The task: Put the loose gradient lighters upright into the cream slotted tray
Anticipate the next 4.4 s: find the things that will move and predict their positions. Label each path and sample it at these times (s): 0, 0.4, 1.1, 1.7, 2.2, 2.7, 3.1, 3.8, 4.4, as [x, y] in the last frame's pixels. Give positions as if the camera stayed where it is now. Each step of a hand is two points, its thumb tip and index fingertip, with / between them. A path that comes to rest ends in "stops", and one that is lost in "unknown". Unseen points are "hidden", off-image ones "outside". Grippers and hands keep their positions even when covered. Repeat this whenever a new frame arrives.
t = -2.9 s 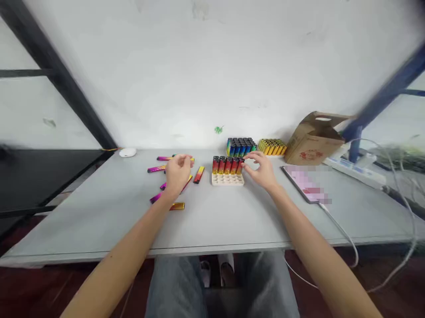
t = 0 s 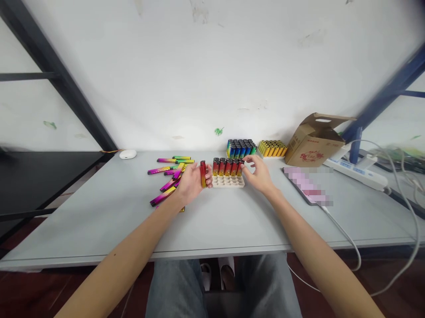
red and gold gradient lighter: [203, 174] [204, 173] [209, 178] [209, 179] [210, 179] [207, 174] [218, 177] [221, 169] [217, 171]
left hand: [201, 162]/[208, 171] [209, 161]/[212, 170] [211, 170]/[211, 177] [212, 175]/[212, 177] [212, 172]/[214, 176] [206, 167]/[212, 172] [223, 177]/[222, 175] [209, 168]/[208, 167] [210, 179]/[214, 178]
right hand: [243, 166]/[243, 161] [243, 166]/[243, 161] [243, 166]/[243, 161] [243, 166]/[242, 161] [243, 167]/[243, 161] [243, 167]/[242, 162] [232, 174]/[230, 169] [227, 172]/[223, 169] [222, 173]/[218, 170]

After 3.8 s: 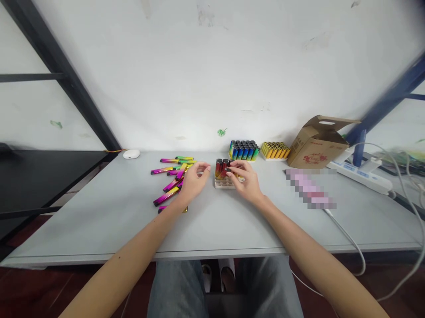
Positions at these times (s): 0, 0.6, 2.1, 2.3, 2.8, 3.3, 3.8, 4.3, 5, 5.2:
purple and gold gradient lighter: [181, 172] [181, 172] hidden hidden hidden [181, 171] [184, 165] [196, 165] [207, 172] [216, 178]
left hand: [212, 169]/[211, 168] [213, 180]/[217, 179] [197, 169]/[199, 167] [189, 169]/[187, 168] [190, 171]/[187, 167] [183, 170]/[180, 173] [184, 168]/[184, 165] [197, 169]/[197, 158] [212, 173]/[204, 156] [220, 179]/[212, 160]
right hand: [230, 173]/[226, 170] [225, 174]/[221, 171] [237, 169]/[233, 162] [239, 168]/[236, 163] [245, 166]/[240, 165] [247, 164]/[242, 164] [246, 165]/[241, 165] [243, 166]/[239, 166] [223, 184]/[223, 173] [217, 191]/[218, 178]

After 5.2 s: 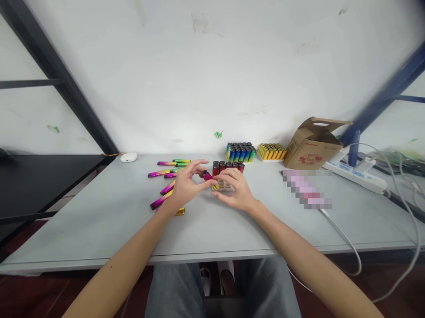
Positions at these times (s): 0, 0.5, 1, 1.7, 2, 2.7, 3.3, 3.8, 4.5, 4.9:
purple and gold gradient lighter: [211, 180] [225, 177] [242, 167] [247, 168] [236, 171] [218, 178] [197, 170] [200, 175] [198, 175] [202, 176]
left hand: [216, 182]/[208, 163] [196, 164]/[195, 161] [191, 169]/[194, 169] [204, 178]/[206, 181] [208, 178]/[211, 181] [225, 188]/[225, 185] [195, 160]/[205, 166] [199, 162]/[203, 176] [200, 166]/[201, 174] [203, 164]/[205, 176]
right hand: [213, 193]/[215, 180] [221, 182]/[224, 177] [237, 165]/[238, 171] [254, 154]/[245, 168] [241, 160]/[234, 167] [223, 178]/[221, 172] [254, 156]/[244, 160] [253, 156]/[242, 161] [254, 157]/[241, 162] [251, 158]/[240, 163]

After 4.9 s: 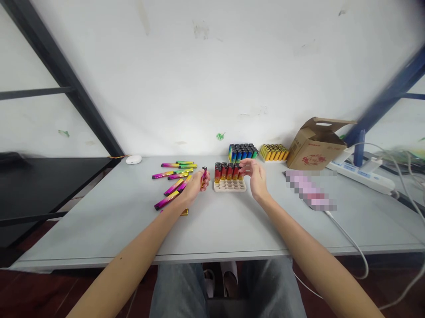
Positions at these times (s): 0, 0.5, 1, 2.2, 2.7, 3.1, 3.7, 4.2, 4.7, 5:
purple and gold gradient lighter: [204, 178] [204, 176] [217, 181] [227, 175] [224, 176] stops
purple and gold gradient lighter: [187, 190] [187, 190] [187, 190] [187, 190] [187, 190] [187, 190] [191, 184] [197, 180] [200, 178] [202, 182]
left hand: [205, 166]/[208, 177] [205, 165]/[209, 175] [221, 180]/[219, 181] [202, 170]/[205, 176] [184, 166]/[187, 166] [188, 174]/[188, 173] [197, 185]/[194, 182] [202, 181]/[200, 178] [203, 176]/[200, 170] [203, 185]/[203, 180]
right hand: [252, 159]/[242, 164] [249, 162]/[239, 165] [227, 178]/[224, 176] [231, 174]/[228, 172] [231, 176]/[228, 171] [231, 177]/[227, 168] [233, 176]/[230, 165] stops

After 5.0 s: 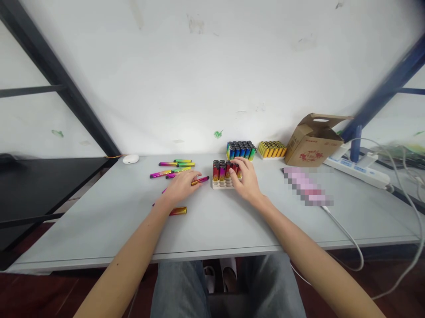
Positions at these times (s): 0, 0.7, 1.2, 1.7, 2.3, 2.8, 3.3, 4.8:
purple and gold gradient lighter: [200, 180] [194, 169] [199, 175] [204, 180] [205, 181] [203, 180] [204, 181] [220, 179]
left hand: [202, 183]/[202, 179] [198, 166]/[196, 168] [197, 161]/[203, 178] [204, 170]/[205, 181] [209, 172]/[208, 178] [207, 173]/[207, 177] [207, 171]/[207, 177] [225, 188]/[225, 182]
right hand: [232, 170]/[230, 162] [234, 169]/[233, 159] [280, 150]/[253, 149] [279, 151]/[253, 150] [274, 154]/[255, 154] [274, 153]/[254, 153] [272, 153]/[253, 154] [224, 178]/[224, 176]

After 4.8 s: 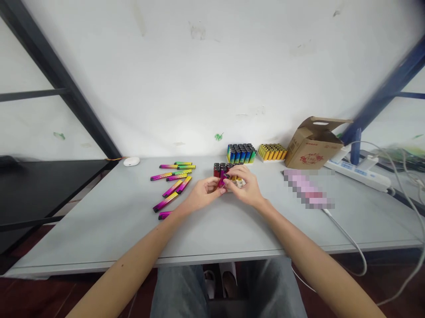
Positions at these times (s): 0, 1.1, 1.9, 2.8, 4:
purple and gold gradient lighter: [221, 182] [229, 175] stops
purple and gold gradient lighter: [183, 185] hidden [196, 182] [196, 176] [203, 181]
left hand: [226, 191]/[225, 184] [194, 181]/[196, 174] [200, 185]/[194, 183] [199, 171]/[205, 172] [204, 165]/[209, 180]
right hand: [225, 180]/[225, 179] [231, 176]/[228, 170] [235, 174]/[232, 169] [238, 170]/[235, 168] [242, 168]/[236, 169]

